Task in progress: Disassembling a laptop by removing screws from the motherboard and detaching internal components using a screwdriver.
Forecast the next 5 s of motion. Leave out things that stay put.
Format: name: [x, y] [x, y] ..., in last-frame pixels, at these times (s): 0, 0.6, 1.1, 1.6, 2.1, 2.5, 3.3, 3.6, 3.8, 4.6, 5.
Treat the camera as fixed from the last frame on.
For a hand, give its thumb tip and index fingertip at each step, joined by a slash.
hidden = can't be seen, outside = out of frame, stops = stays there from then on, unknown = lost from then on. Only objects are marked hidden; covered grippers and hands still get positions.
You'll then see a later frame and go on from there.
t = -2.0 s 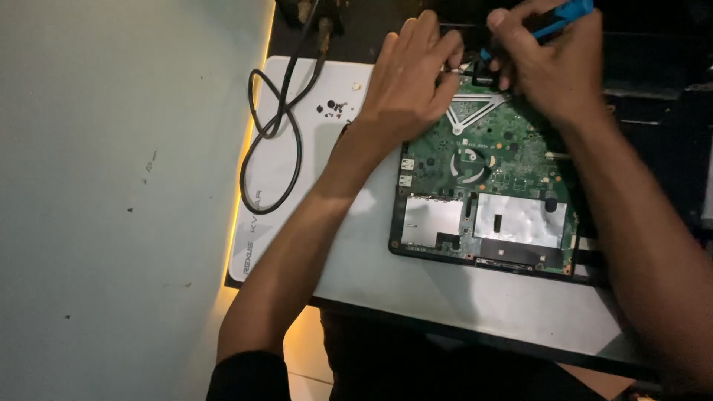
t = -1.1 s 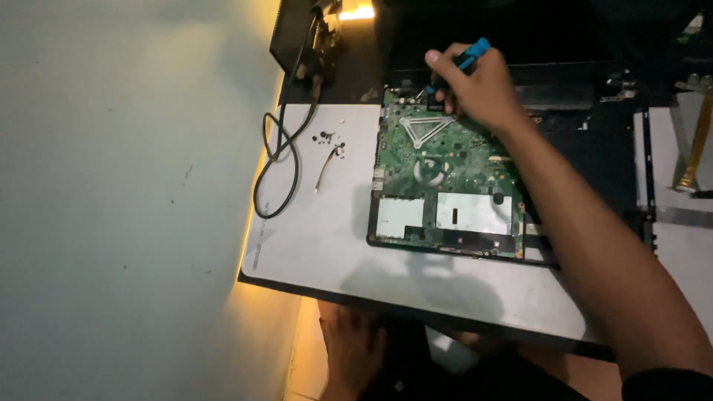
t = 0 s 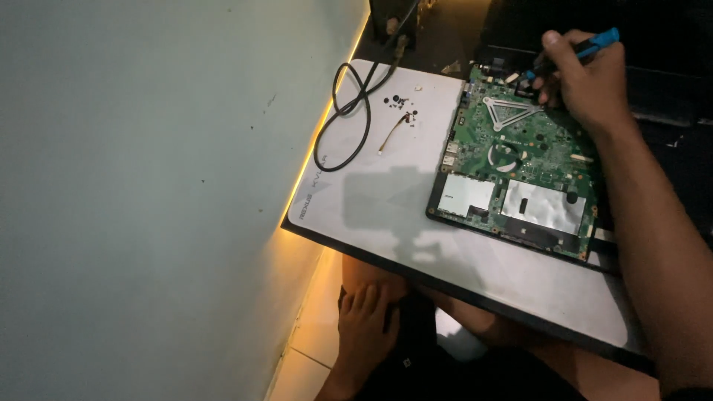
blue and black screwdriver: [573, 53] [578, 49] [587, 47] outside [705, 127] [709, 135] [585, 137] [552, 90] [548, 91] [538, 76] [574, 128]
left hand: [400, 309]/[390, 286] [510, 49]/[514, 42] [513, 84]/[511, 82] [547, 138]/[542, 122] [596, 228]/[612, 197] [579, 194]/[604, 139] [571, 158]/[572, 140] [554, 103]/[538, 108] [551, 101]/[536, 104] [540, 88]/[532, 92] [578, 137]/[566, 133]
right hand: [545, 33]/[543, 61] [556, 27]/[547, 54] [605, 18]/[577, 40] outside/[712, 99] [677, 102]/[663, 111] [689, 107]/[669, 114] [610, 146]/[626, 124] outside outside outside outside

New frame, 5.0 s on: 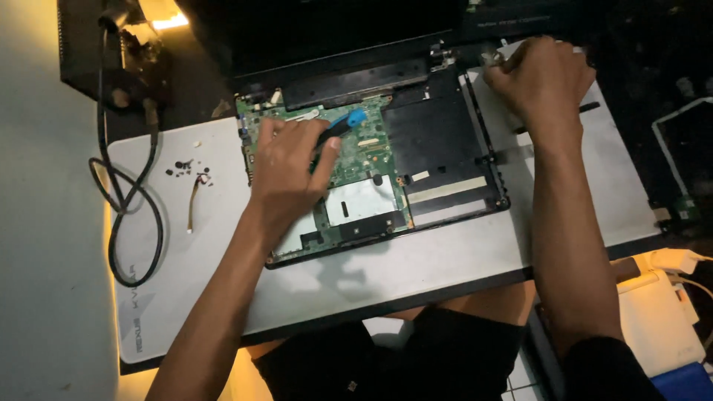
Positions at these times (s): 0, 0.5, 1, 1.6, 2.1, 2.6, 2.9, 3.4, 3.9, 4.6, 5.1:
blue and black screwdriver: [332, 131] [282, 106] [291, 119] [287, 128] [294, 117] [282, 128] [305, 149] [319, 151] [315, 142] [335, 167] [330, 164]
small circuit board with orange ribbon cable: [495, 61] [349, 140] [360, 120] [339, 129] [344, 126] [339, 139] [360, 179] [364, 177] [353, 158] [363, 180] [465, 178]
left hand: [335, 141]/[332, 136] [290, 121]/[288, 114] [297, 127]/[293, 122] [313, 126]/[321, 129] [301, 122]/[315, 112] [324, 141]/[312, 107] [338, 167]/[340, 148] [346, 184]/[336, 129] [350, 157]/[346, 149] [362, 182]/[351, 137] [361, 161]/[356, 181]
right hand: [487, 70]/[507, 72] [357, 139]/[362, 133] [374, 119]/[365, 114] [362, 138]/[356, 123] [376, 126]/[366, 112] [368, 143]/[349, 126] [409, 95]/[359, 132] [371, 150]/[367, 118] [374, 170]/[356, 109] [381, 212]/[353, 150] [507, 216]/[492, 148]

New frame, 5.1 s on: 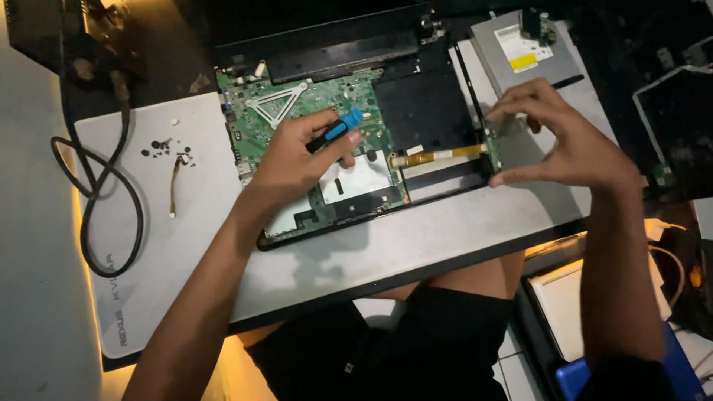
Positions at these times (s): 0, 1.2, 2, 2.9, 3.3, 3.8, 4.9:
blue and black screwdriver: [325, 137] [384, 172] [386, 185] [390, 186] [392, 186] [400, 185] [397, 179]
left hand: [358, 133]/[353, 156] [410, 180]/[407, 164] [398, 188]/[403, 170] [401, 187]/[406, 168] [390, 180]/[410, 166] [415, 179]/[422, 161] [409, 171]/[417, 161]
right hand: [502, 188]/[487, 120] [498, 190]/[482, 132] stops

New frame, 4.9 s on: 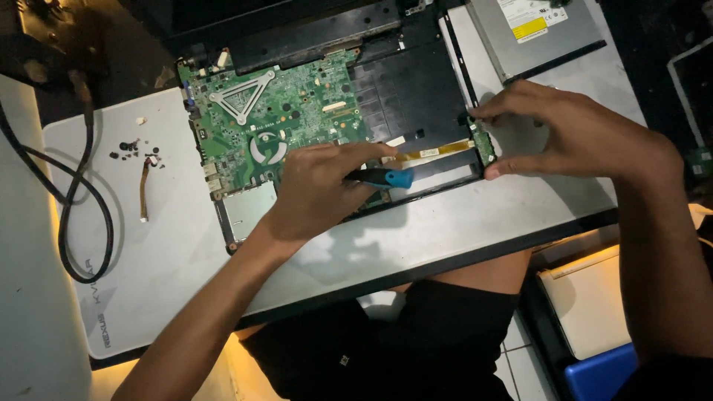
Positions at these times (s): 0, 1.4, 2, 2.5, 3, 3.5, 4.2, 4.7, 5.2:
blue and black screwdriver: [372, 176] [360, 175] [364, 171] [358, 173] [365, 174] [355, 168] [361, 170] stops
small circuit board with orange ribbon cable: [452, 148] [397, 160] [433, 155] [440, 157] [434, 141] [417, 136] [422, 146] [429, 145] [431, 143]
left hand: [386, 166]/[394, 155] [370, 181]/[364, 171] [366, 181]/[368, 163] [379, 185]/[376, 166] [369, 186]/[374, 166] [369, 180]/[370, 161] stops
right hand: [496, 180]/[473, 117] [396, 175]/[375, 160] [465, 165]/[449, 120] [466, 175]/[453, 147] [452, 153]/[442, 135] [418, 148]/[413, 131] [423, 155]/[420, 141] [434, 152]/[432, 136] [438, 152]/[434, 133]

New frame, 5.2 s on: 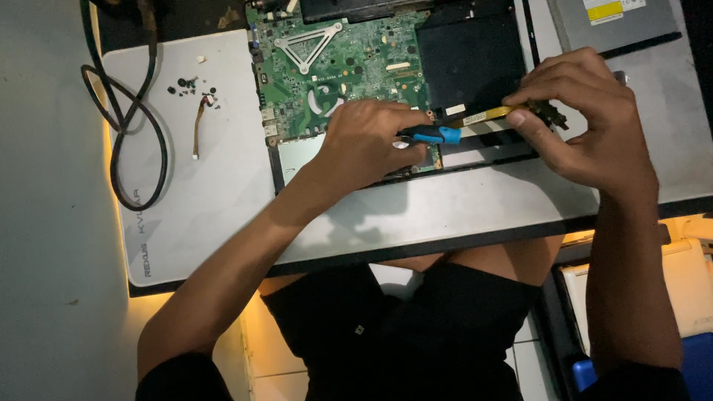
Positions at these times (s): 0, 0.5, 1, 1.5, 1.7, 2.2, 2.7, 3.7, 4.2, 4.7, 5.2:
small circuit board with orange ribbon cable: [498, 113] [497, 109] [497, 109] [503, 113] [501, 113] [502, 112] [498, 104] [496, 113] [509, 109] [485, 119] [479, 116]
left hand: [423, 148]/[428, 128] [425, 138]/[417, 120] [423, 140]/[425, 131] [424, 141]/[429, 129] [424, 144]/[430, 124] [430, 138]/[422, 124] [432, 137]/[413, 136] [429, 135]/[414, 141] [412, 136]/[432, 121] [420, 141]/[430, 123] [426, 133]/[421, 126]
right hand: [508, 120]/[507, 100] [506, 114]/[507, 98] [504, 110]/[507, 99] [508, 112]/[513, 103] [506, 111]/[511, 105] [510, 111]/[514, 102] [507, 109]/[506, 94] [499, 119]/[503, 105] [511, 128]/[514, 92] [488, 121]/[489, 115] [483, 115]/[483, 108]

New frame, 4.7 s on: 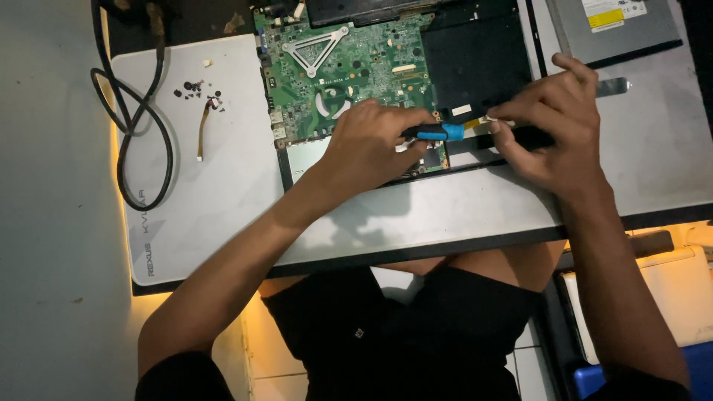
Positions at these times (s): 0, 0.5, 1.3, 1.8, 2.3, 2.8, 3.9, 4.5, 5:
blue and black screwdriver: [423, 133] [428, 125] [429, 131] [431, 125] [432, 125] [427, 129] [434, 130] [433, 126] [435, 119]
left hand: [425, 143]/[435, 124] [431, 134]/[427, 128] [440, 142]/[431, 137] [445, 138]/[427, 131] [450, 139]/[428, 133] [424, 141]/[428, 129] [418, 134]/[431, 123] [425, 134]/[433, 120] [436, 131]/[428, 125]
right hand: [493, 121]/[494, 116] [488, 115]/[488, 108] [489, 116]/[488, 113] [492, 112]/[492, 108] [479, 116]/[478, 103] [472, 141]/[474, 116] [471, 124]/[472, 117] [485, 180]/[478, 93] [474, 179]/[477, 97]

